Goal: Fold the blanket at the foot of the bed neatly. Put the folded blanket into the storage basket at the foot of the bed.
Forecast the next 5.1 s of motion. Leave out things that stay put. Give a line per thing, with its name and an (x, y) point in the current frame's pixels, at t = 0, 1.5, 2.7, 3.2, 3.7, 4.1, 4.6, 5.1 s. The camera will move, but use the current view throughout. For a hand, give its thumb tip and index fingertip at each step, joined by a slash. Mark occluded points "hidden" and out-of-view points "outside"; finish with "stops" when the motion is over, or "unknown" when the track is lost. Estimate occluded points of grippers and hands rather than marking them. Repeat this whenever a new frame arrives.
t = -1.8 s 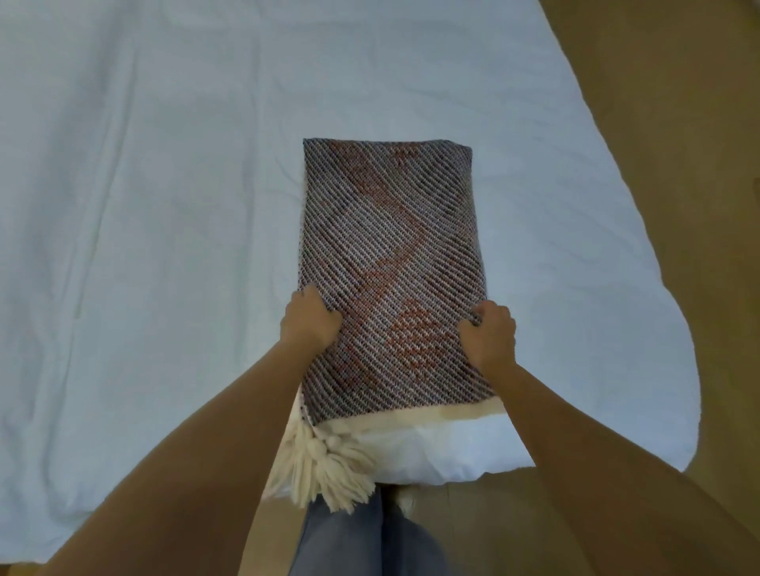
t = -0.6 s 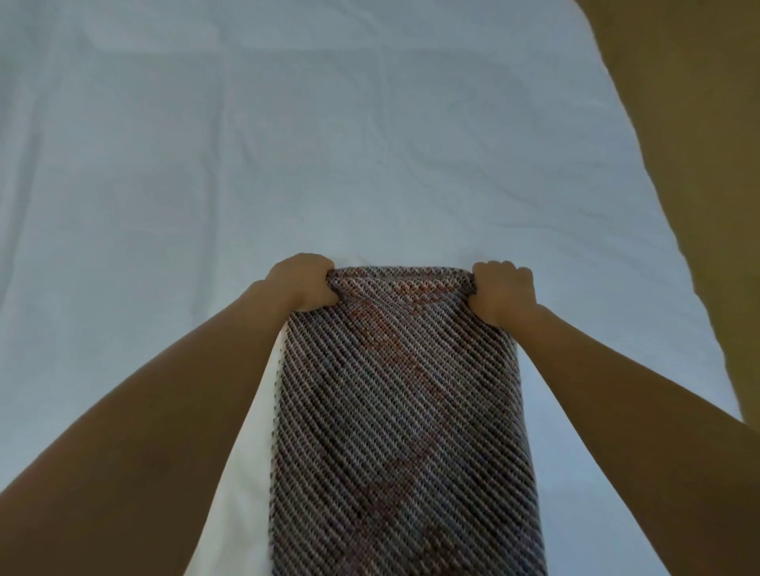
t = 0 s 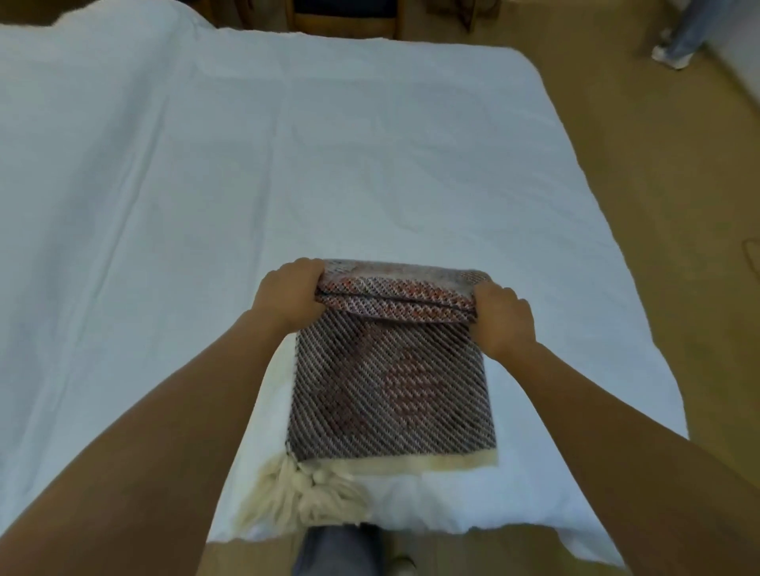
dark woven blanket with cream tassels: (394, 356) (390, 394) (389, 391) (390, 393) (391, 395) (420, 385) (670, 447) outside
left hand: (321, 302)/(318, 284) (373, 354)/(365, 319) (364, 431)/(341, 393) (337, 390)/(287, 373) (347, 359)/(319, 351) (392, 339)/(363, 318) (659, 378)/(619, 336) outside
right hand: (476, 316)/(476, 298) (379, 356)/(386, 322) (422, 439)/(433, 403) (455, 418)/(475, 398) (451, 377)/(471, 372) (470, 369)/(493, 365) outside outside

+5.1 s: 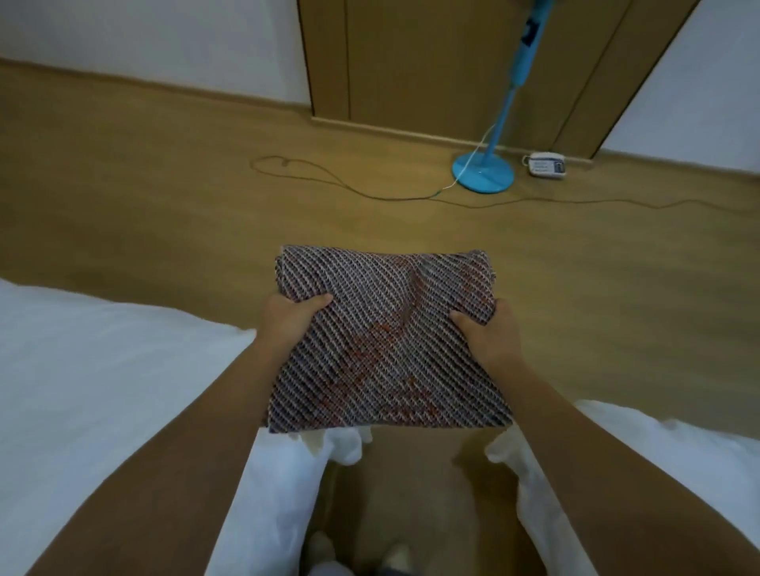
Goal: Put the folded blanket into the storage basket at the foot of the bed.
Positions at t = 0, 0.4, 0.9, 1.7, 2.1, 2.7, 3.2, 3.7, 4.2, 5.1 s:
dark woven blanket with cream tassels: (386, 340) (484, 242) (647, 169) outside outside outside outside outside outside outside
left hand: (333, 293)/(312, 289) (445, 197)/(427, 198) (627, 128)/(604, 130) outside outside outside outside outside outside outside
right hand: (454, 306)/(473, 302) (556, 244)/(572, 252) (715, 192)/(731, 204) outside outside outside outside outside outside outside

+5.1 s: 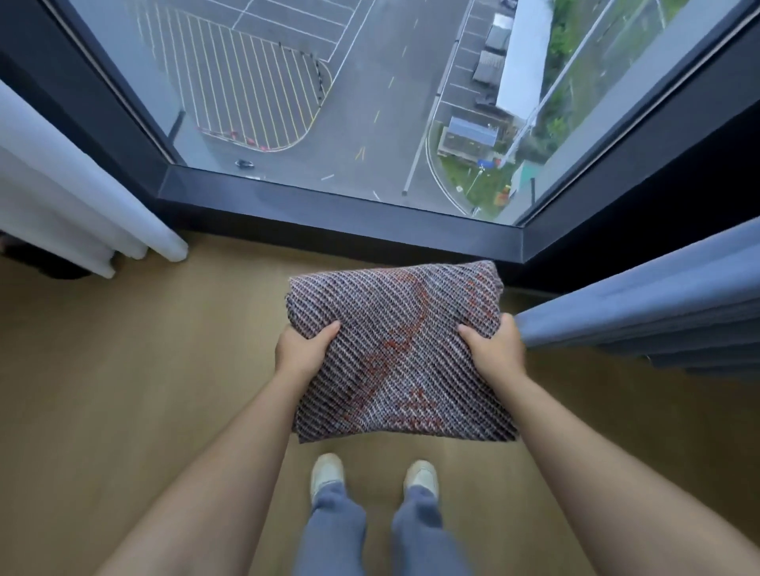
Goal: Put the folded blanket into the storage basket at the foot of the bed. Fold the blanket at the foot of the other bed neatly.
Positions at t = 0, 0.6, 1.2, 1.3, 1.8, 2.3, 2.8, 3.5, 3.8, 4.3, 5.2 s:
dark woven blanket with cream tassels: (401, 353) (376, 351) (361, 357) (360, 356) (357, 355) (357, 352) (362, 351) (362, 351) (362, 351) hidden hidden
left hand: (337, 319)/(319, 322) (334, 336)/(319, 339) (325, 338)/(306, 327) (325, 338)/(304, 325) (348, 350)/(326, 326) (360, 389)/(344, 348) (354, 376)/(346, 344) (559, 535)/(580, 471) outside unknown
right hand: (460, 321)/(480, 319) (410, 333)/(421, 331) (399, 337)/(405, 337) (398, 337)/(404, 338) (374, 353)/(392, 322) (368, 380)/(374, 336) (383, 367)/(384, 341) outside/(610, 551) outside unknown

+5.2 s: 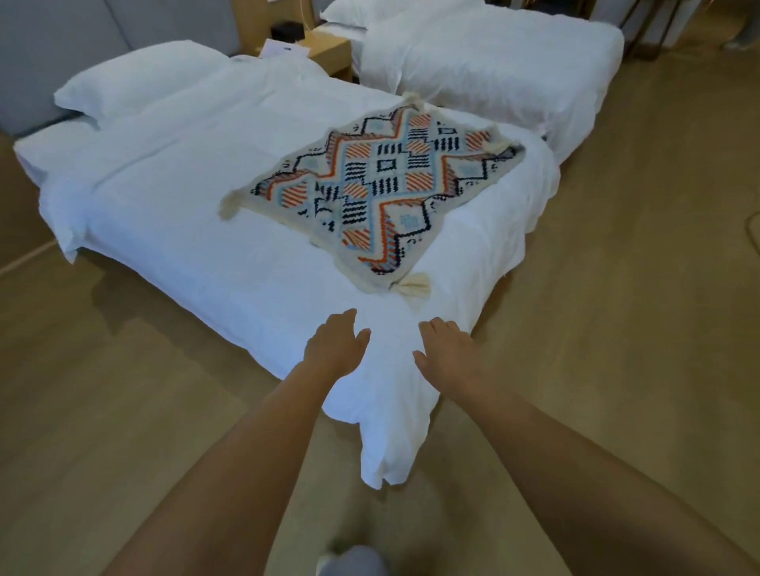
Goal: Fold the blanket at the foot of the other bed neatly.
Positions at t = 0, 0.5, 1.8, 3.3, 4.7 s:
cream geometric-patterned blanket with tassels: (382, 176) (382, 176) (386, 182) (386, 196) (381, 211)
left hand: (367, 328)/(351, 306) (385, 296)/(371, 302) (364, 315)/(362, 319) (244, 201)/(246, 202) (222, 207)/(228, 195)
right hand: (414, 348)/(422, 332) (409, 290)/(414, 284) (386, 306)/(379, 306) (273, 219)/(274, 222) (264, 230)/(266, 225)

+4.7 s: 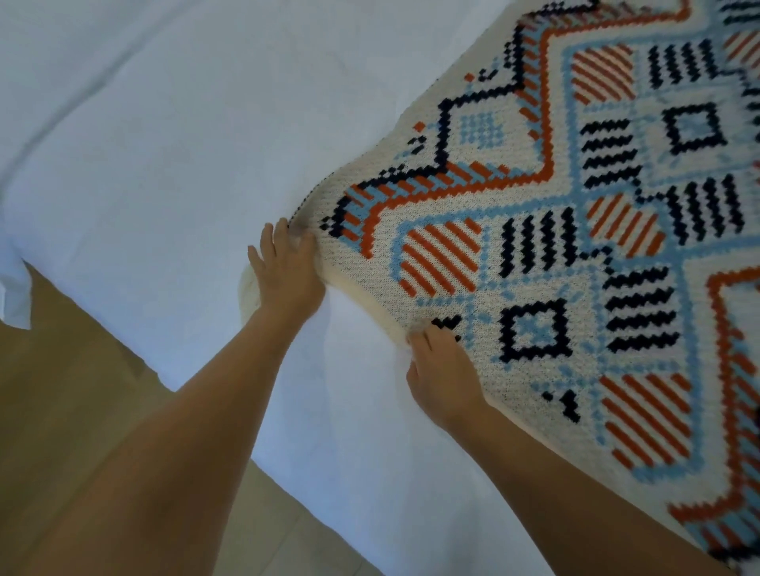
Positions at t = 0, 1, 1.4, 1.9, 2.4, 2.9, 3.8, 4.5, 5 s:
cream geometric-patterned blanket with tassels: (617, 226) (607, 163) (607, 163) (607, 163) (607, 163) (607, 163) (668, 104) (644, 152) (654, 165)
left hand: (299, 273)/(304, 230) outside outside outside outside outside outside outside outside
right hand: (415, 354)/(409, 324) outside outside outside outside outside outside outside outside

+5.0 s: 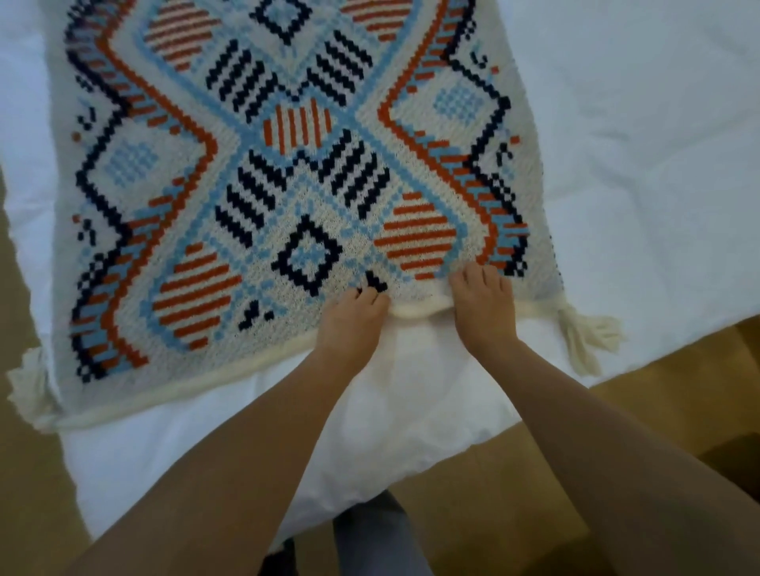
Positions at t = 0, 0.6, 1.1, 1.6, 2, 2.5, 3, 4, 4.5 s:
cream geometric-patterned blanket with tassels: (297, 143) (286, 151) (303, 151) (290, 87) (290, 87) (290, 87) (271, 54) outside outside
left hand: (370, 309)/(383, 292) (471, 335)/(477, 293) (496, 344)/(508, 301) (365, 375)/(376, 324) (52, 503)/(72, 428) outside/(36, 395) (19, 331)/(75, 328) outside outside
right hand: (471, 309)/(463, 290) (548, 329)/(554, 292) (605, 336)/(608, 287) (439, 360)/(444, 322) (173, 477)/(203, 438) (78, 438)/(114, 433) (88, 385)/(112, 398) outside outside

